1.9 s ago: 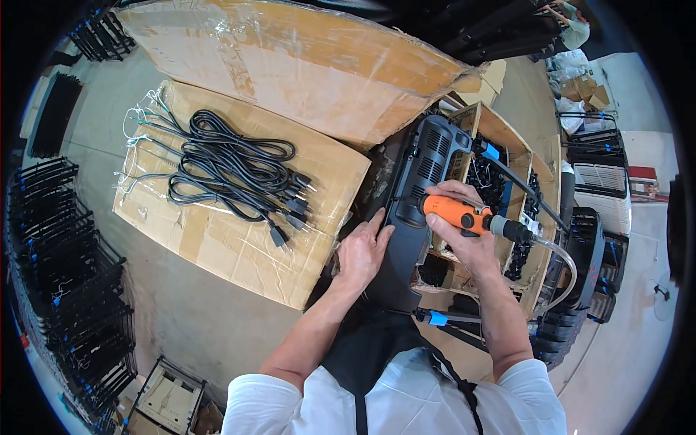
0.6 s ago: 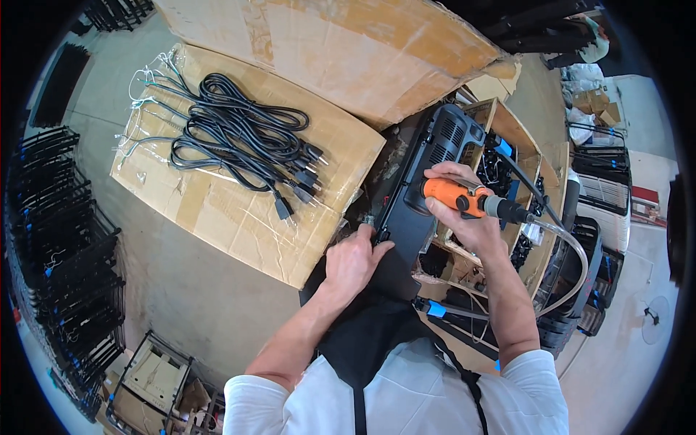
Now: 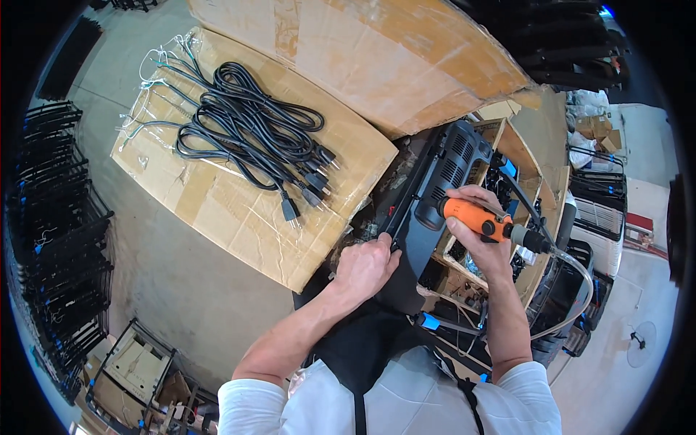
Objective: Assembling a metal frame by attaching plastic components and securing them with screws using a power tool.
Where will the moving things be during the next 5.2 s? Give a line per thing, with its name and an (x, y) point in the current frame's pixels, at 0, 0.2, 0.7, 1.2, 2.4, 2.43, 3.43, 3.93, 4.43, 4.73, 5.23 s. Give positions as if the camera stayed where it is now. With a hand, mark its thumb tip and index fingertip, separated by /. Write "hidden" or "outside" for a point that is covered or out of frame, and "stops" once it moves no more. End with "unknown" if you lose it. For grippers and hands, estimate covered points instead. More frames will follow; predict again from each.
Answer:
orange pneumatic screwdriver: (484, 222) (479, 221) (476, 222) (474, 219) (475, 218) (475, 218) (487, 306) (463, 363) (454, 371) (464, 370) (457, 358)
handful of small black screws: hidden hidden hidden hidden hidden hidden (380, 314) (386, 339) (395, 335) (395, 335) (389, 328)
left hand: (397, 254)/(382, 252) (393, 254)/(378, 252) (394, 254)/(380, 253) (392, 252)/(378, 251) (396, 255)/(381, 254) (395, 255)/(380, 254) (387, 295)/(390, 302) (393, 321)/(397, 325) (403, 315)/(410, 321) (405, 319)/(412, 325) (395, 291)/(407, 280)
right hand: (450, 223)/(463, 192) (447, 224)/(459, 191) (444, 223)/(456, 191) (444, 222)/(453, 191) (445, 222)/(454, 192) (445, 222)/(453, 192) (461, 308)/(479, 279) (446, 366)/(462, 346) (436, 372)/(452, 355) (446, 368)/(465, 353) (439, 354)/(455, 338)

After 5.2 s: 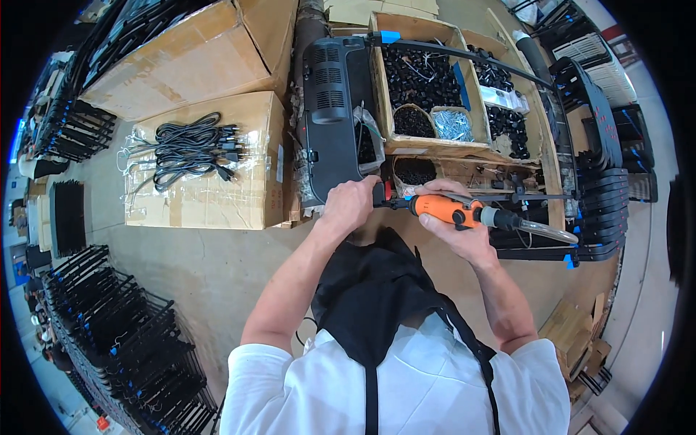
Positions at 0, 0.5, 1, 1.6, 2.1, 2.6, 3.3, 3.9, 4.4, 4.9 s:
orange pneumatic screwdriver: (451, 211) (431, 207) (417, 198) (415, 199) (428, 211) (416, 214) (384, 208) (375, 198) (372, 198) (377, 184)
handful of small black screws: (376, 230) (363, 226) (350, 221) (364, 245) (365, 240) (363, 229) (364, 238) (361, 237) (357, 232) (343, 204)
left hand: (364, 195)/(372, 180) (367, 196)/(373, 181) (351, 202)/(359, 201) (365, 224)/(377, 222) (360, 221)/(370, 222) (352, 207)/(361, 210) (360, 219)/(368, 216) (353, 218)/(363, 219) (344, 212)/(357, 214) (326, 184)/(337, 184)
right hand: (425, 218)/(428, 190) (407, 217)/(406, 190) (397, 214)/(391, 193) (397, 217)/(388, 192) (403, 228)/(397, 194) (393, 231)/(386, 199) (365, 222)/(355, 201) (361, 216)/(347, 197) (359, 215)/(344, 192) (355, 203)/(344, 170)

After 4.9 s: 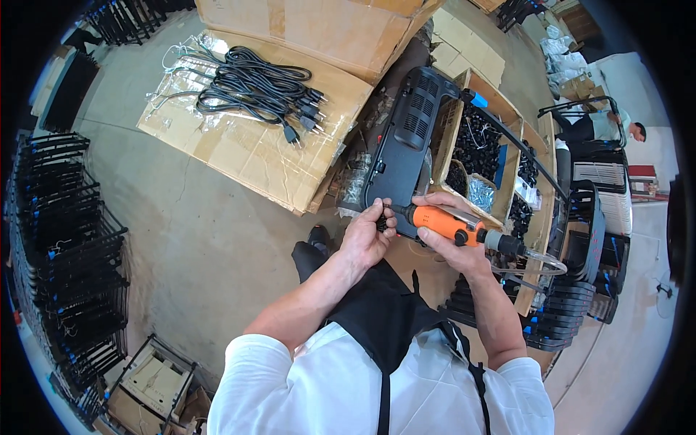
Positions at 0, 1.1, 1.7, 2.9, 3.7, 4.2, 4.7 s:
orange pneumatic screwdriver: (450, 226) (412, 195) (487, 193) (515, 90) (486, 78) (486, 77) (513, 82)
handful of small black screws: (383, 222) (373, 232) (397, 223) (464, 114) (456, 130) (451, 126) (449, 112)
left hand: (376, 197)/(386, 201) (377, 210)/(385, 219) (404, 198)/(412, 211) (456, 96)/(466, 101) (458, 113)/(461, 116) (448, 108)/(454, 111) (440, 90)/(449, 99)
right hand: (424, 232)/(427, 200) (387, 201)/(387, 177) (463, 195)/(475, 166) (501, 89)/(500, 76) (474, 86)/(471, 73) (474, 86)/(470, 71) (500, 84)/(494, 69)

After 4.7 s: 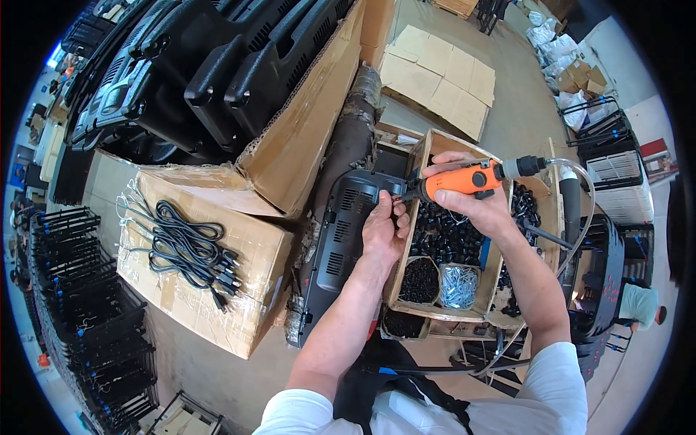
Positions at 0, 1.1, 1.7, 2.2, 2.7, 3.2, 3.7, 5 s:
orange pneumatic screwdriver: (465, 179) (463, 169) (413, 144) (407, 148) (414, 172) (387, 175) (365, 171) (480, 418)
handful of small black screws: (396, 219) (395, 229) (395, 261) (384, 260) (368, 218) (359, 210) (368, 275) (389, 325)
left hand: (381, 191)/(396, 200) (387, 205)/(403, 206) (393, 236)/(407, 239) (379, 235)/(389, 237) (350, 197)/(362, 197) (341, 194)/(350, 190) (359, 258)/(370, 257) (395, 310)/(404, 315)
right hand: (440, 197)/(437, 160) (436, 186)/(433, 148) (387, 168)/(386, 141) (384, 171)/(380, 150) (384, 198)/(379, 157) (357, 199)/(353, 163) (340, 196)/(339, 175) (464, 418)/(492, 393)

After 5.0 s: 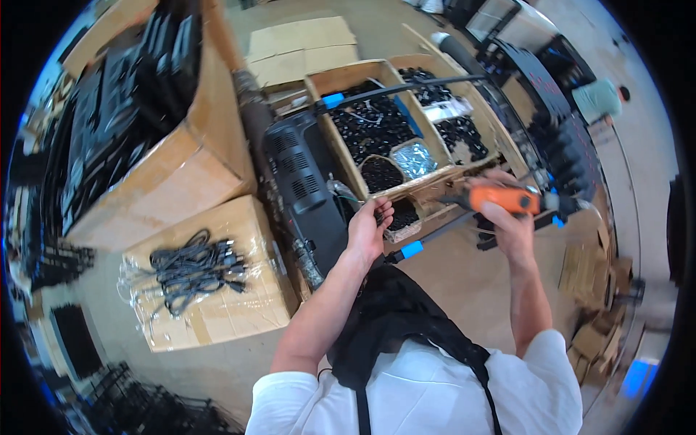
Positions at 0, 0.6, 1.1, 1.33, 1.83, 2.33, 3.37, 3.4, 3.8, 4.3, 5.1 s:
orange pneumatic screwdriver: (502, 200) (474, 236) (437, 201) stops
black metal frame with vented plastic cover: (308, 196) (308, 196) (308, 196) (305, 211) (308, 191) (158, 344) (235, 309) (237, 306) (213, 297) stops
black metal frame with narrow plastic top and red switch: hidden hidden hidden hidden hidden hidden hidden hidden (579, 195) (599, 202) (618, 259)
left hand: (374, 200)/(384, 200) (417, 235)/(397, 247) (414, 237)/(402, 252) (414, 235)/(405, 243) (410, 238)/(415, 235) (319, 368)/(317, 352) (204, 343)/(201, 347) (207, 346)/(205, 352) (333, 355)/(330, 350) (379, 294)/(376, 295) (588, 267)/(582, 272)
right hand: (486, 206)/(489, 175) (471, 229)/(469, 229) (457, 250)/(455, 257) (416, 139)/(413, 138) (350, 83)/(364, 85) (595, 162)/(524, 77) (330, 317)/(330, 307) (334, 317)/(335, 307) (451, 302)/(452, 301) (579, 199)/(572, 202) (555, 288)/(544, 284)

